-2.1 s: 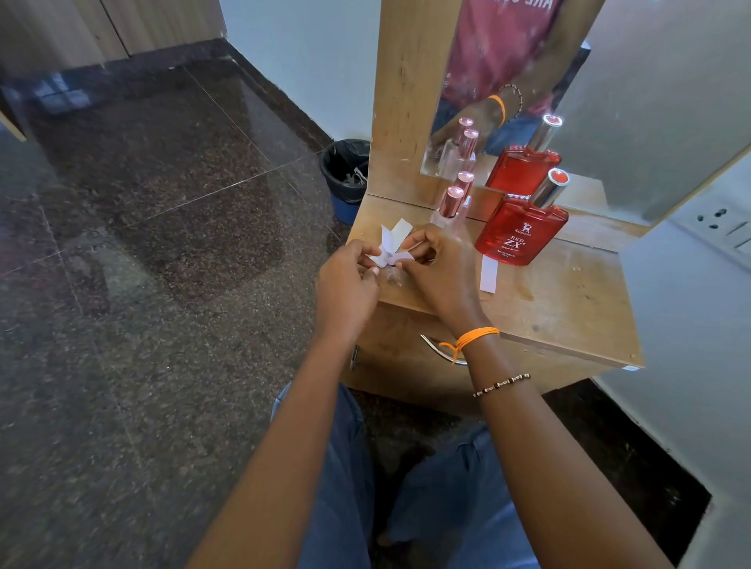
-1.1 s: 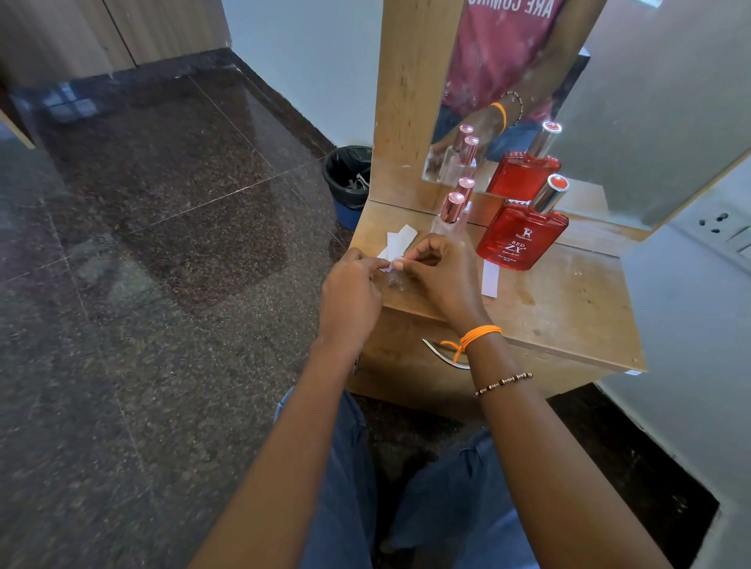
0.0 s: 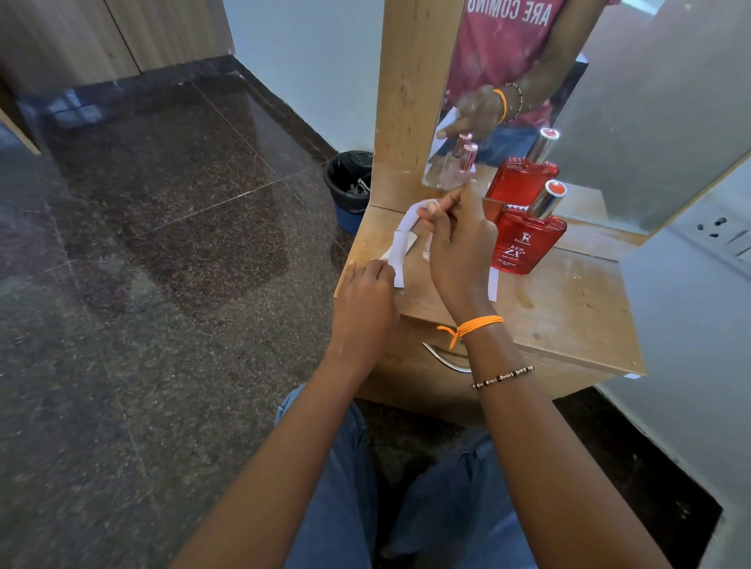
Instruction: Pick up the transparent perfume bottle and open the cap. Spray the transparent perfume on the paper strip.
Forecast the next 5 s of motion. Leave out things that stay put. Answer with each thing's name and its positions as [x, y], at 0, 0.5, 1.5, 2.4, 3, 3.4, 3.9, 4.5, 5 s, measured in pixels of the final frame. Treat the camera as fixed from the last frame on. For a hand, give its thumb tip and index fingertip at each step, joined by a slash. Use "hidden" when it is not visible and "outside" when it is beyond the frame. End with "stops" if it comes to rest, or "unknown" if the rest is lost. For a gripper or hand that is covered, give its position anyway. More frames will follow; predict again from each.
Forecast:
transparent perfume bottle: [442, 233] [442, 233] [443, 242] [482, 302] [496, 303] [507, 314] [521, 322] [527, 314] [532, 314]
rose-gold cap of the transparent bottle: [451, 212] [451, 212] [451, 211] [505, 265] [527, 290] [542, 308] [550, 306] hidden hidden
white paper strip: [410, 217] [418, 251] [417, 278] [461, 272] [469, 302] [477, 310] [467, 317] [472, 314] [475, 314]
left hand: [381, 291]/[388, 281] [383, 286]/[391, 273] [415, 270]/[402, 258] [484, 303]/[478, 277] [494, 308]/[493, 292] [506, 311]/[505, 296] [475, 288]/[465, 253] [476, 296]/[473, 259] [482, 296]/[478, 260]
right hand: [439, 202]/[440, 214] [428, 270]/[433, 270] [444, 232]/[461, 221] [483, 281]/[502, 264] [549, 279]/[542, 270] [504, 293]/[518, 255] [502, 301]/[520, 260] [501, 319]/[504, 279] [497, 329]/[503, 281]

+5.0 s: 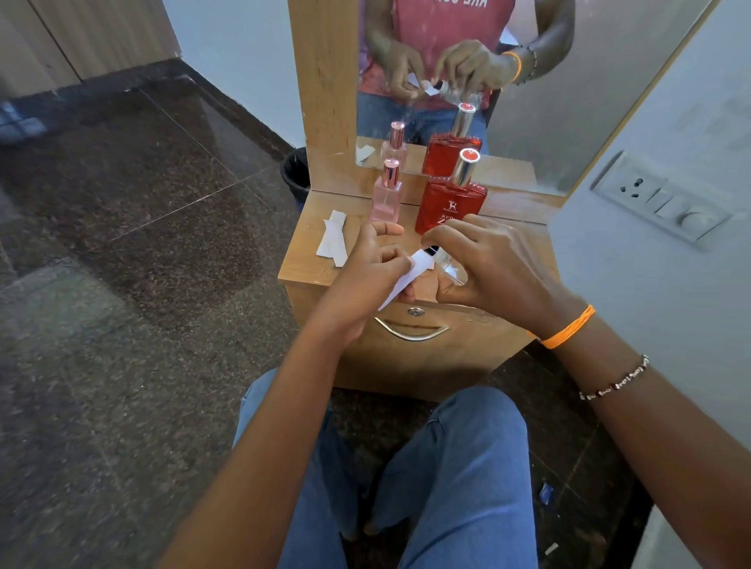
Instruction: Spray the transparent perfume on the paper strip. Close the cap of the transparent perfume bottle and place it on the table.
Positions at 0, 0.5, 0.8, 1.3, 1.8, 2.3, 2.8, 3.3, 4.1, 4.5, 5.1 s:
transparent perfume bottle: [451, 269] [459, 262] [469, 283] [470, 296] [473, 305] [503, 291] [518, 266] [519, 266] [517, 256] [502, 260] [488, 281]
rose-gold cap of the transparent bottle: hidden hidden [491, 260] [509, 287] hidden hidden hidden hidden [559, 249] [572, 225] [522, 252]
white paper strip: [406, 277] [406, 277] [411, 283] [420, 282] [447, 283] [480, 276] [504, 254] [491, 251] [494, 241] stops
left hand: [409, 259]/[404, 227] [408, 259]/[405, 234] [406, 265]/[404, 241] [424, 273]/[409, 243] [449, 272]/[438, 242] [460, 288]/[443, 257] [479, 272]/[492, 264] [466, 276]/[484, 254] [518, 266]/[511, 243] [503, 279]/[496, 251] [488, 297]/[490, 267]
right hand: [426, 288]/[425, 243] [437, 277]/[432, 232] [452, 266]/[458, 225] [456, 280]/[464, 266] [467, 283]/[456, 269] [497, 267]/[488, 258] [507, 245]/[503, 244] [511, 244]/[507, 244] [516, 242]/[512, 228] [547, 228]/[554, 210] [521, 259]/[505, 230]

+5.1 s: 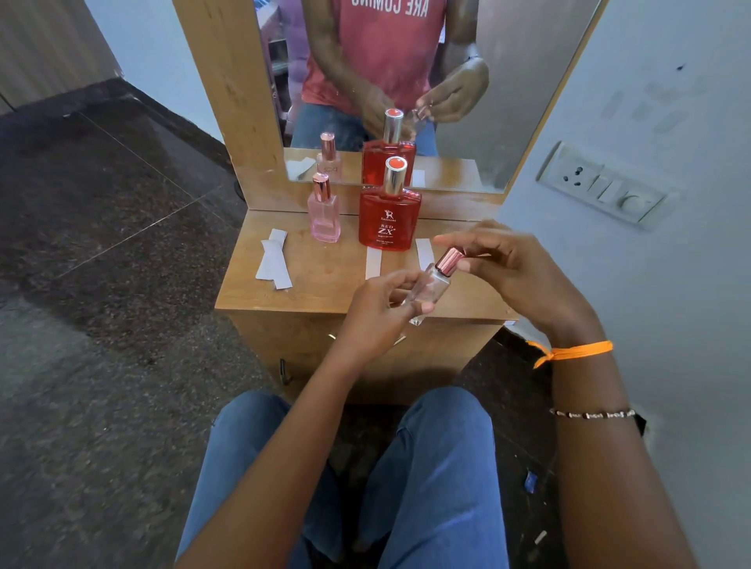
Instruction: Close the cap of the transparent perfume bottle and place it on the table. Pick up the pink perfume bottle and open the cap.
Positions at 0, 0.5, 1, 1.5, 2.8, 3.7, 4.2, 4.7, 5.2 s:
transparent perfume bottle: [427, 290] [432, 283] [437, 286] [438, 278] [429, 229] stops
rose-gold cap of the transparent bottle: [449, 260] [456, 252] [459, 256] [453, 252] [439, 198] stops
left hand: [432, 305]/[432, 273] [435, 299]/[439, 260] [439, 301]/[439, 261] [445, 291]/[441, 256] [433, 292]/[431, 271] [299, 276]/[315, 263] [227, 286]/[252, 253] [243, 279]/[261, 260] [239, 278]/[258, 245]
right hand: [457, 264]/[436, 237] [449, 228]/[452, 244] [459, 251]/[465, 253] [443, 232]/[467, 255] [431, 230]/[436, 212] [347, 275]/[342, 275] [274, 263]/[285, 250] [283, 264]/[286, 260] [288, 259]/[297, 260]

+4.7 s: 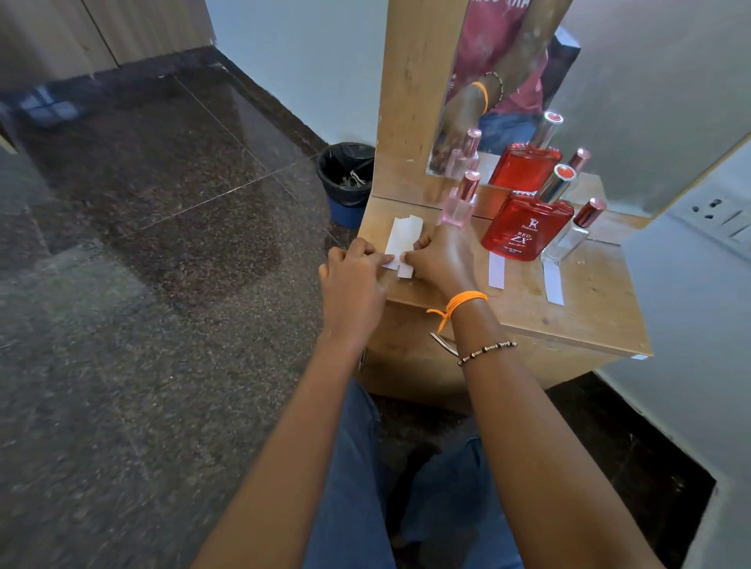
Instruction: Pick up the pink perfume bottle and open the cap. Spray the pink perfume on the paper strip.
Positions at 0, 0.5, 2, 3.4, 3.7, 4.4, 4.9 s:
pink perfume bottle: [455, 210] [455, 210] [469, 271] [524, 287] [537, 280] [557, 283] [551, 285]
rose-gold cap of the pink bottle: [468, 185] [468, 185] [491, 231] hidden [595, 289] hidden hidden
white paper strip: [410, 246] [421, 245] [447, 274] [520, 324] [532, 319] [540, 299] [539, 294]
left hand: [374, 265]/[389, 249] [369, 264]/[390, 234] [445, 243]/[456, 244] [542, 292]/[536, 277] [553, 288]/[547, 267] [541, 279]/[521, 242] [536, 277]/[522, 244]
right hand: [405, 256]/[415, 253] [413, 252]/[420, 254] [484, 251]/[493, 238] [605, 258]/[603, 247] [550, 274]/[557, 253] [542, 284]/[559, 237] [540, 291]/[547, 252]

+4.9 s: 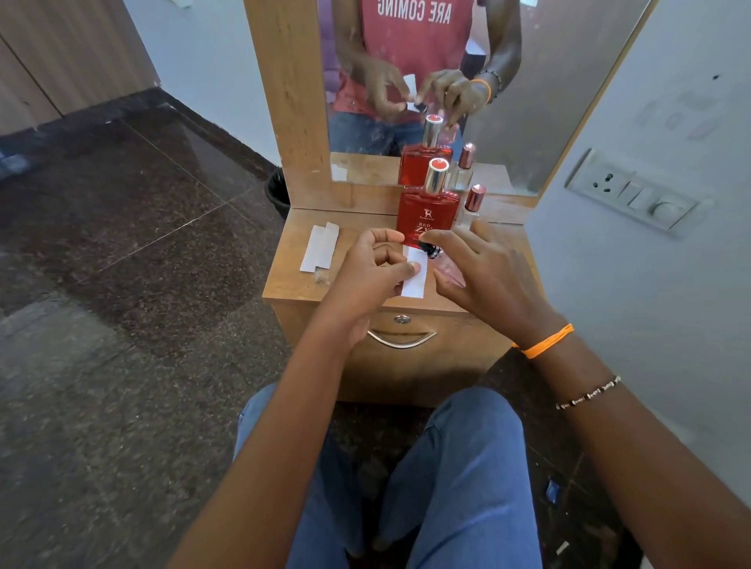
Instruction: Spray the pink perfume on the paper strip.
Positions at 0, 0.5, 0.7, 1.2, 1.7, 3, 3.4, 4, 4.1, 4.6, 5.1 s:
pink perfume bottle: [447, 266] [451, 262] [454, 257] [494, 274] [535, 274] [526, 266] [531, 270] stops
rose-gold cap of the pink bottle: hidden hidden hidden [530, 262] [573, 272] [561, 265] [568, 269] stops
white paper strip: [414, 272] [413, 270] [415, 271] [432, 285] [498, 267] [487, 249] [486, 251] [493, 266] stops
left hand: [419, 259]/[405, 232] [421, 261]/[407, 234] [421, 261]/[406, 239] [437, 270]/[436, 265] [484, 267]/[499, 265] [486, 262]/[486, 256] [485, 268]/[491, 256] [483, 271]/[486, 259] [485, 273]/[487, 260] [479, 274]/[492, 264] [480, 279]/[494, 263]
right hand: [433, 272]/[430, 236] [437, 268]/[432, 234] [440, 267]/[434, 226] [490, 253]/[510, 219] [534, 252]/[562, 229] [524, 248]/[550, 230] [531, 251]/[557, 236] [531, 252]/[559, 236] [530, 252]/[560, 236] [531, 252]/[559, 237] [531, 252]/[549, 240]

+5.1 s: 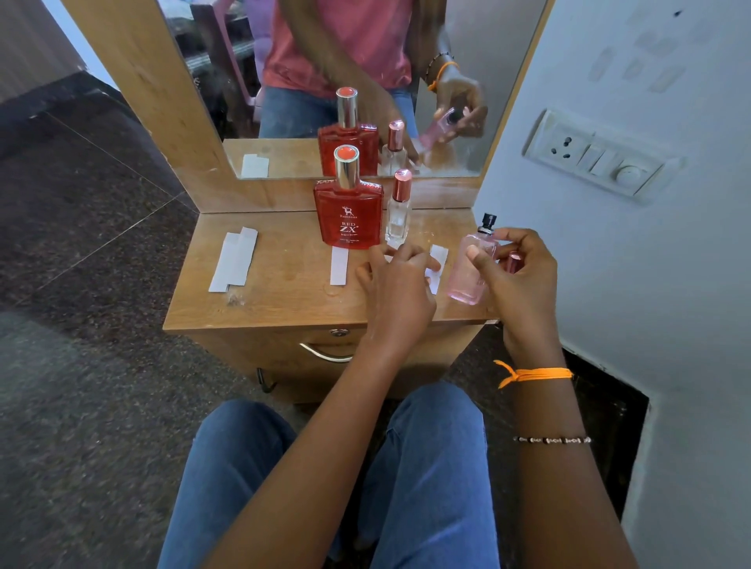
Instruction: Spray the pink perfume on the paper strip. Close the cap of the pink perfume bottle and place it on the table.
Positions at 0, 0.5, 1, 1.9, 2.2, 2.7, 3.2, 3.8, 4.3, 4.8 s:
pink perfume bottle: [472, 269] [463, 248] [453, 228] [466, 261] [468, 260] [469, 261] [466, 257] [441, 262] stops
rose-gold cap of the pink bottle: [513, 263] hidden hidden [504, 251] [509, 249] [510, 251] [506, 249] [498, 194] [465, 235] [466, 231]
left hand: [420, 280]/[435, 259] [426, 280]/[431, 266] [424, 280]/[433, 268] [419, 279]/[437, 260] [423, 276]/[436, 259] [415, 271]/[428, 242] [448, 263]/[453, 233] [454, 274]/[450, 247] [449, 281]/[457, 232] [448, 276]/[455, 232]
right hand: [471, 246]/[490, 230] [464, 232]/[466, 223] [455, 205]/[457, 204] [465, 248]/[480, 230] [469, 246]/[483, 228] [471, 246]/[484, 229] [465, 247]/[480, 226] [481, 190]/[478, 171] [472, 244]/[448, 222] [471, 234]/[463, 223]

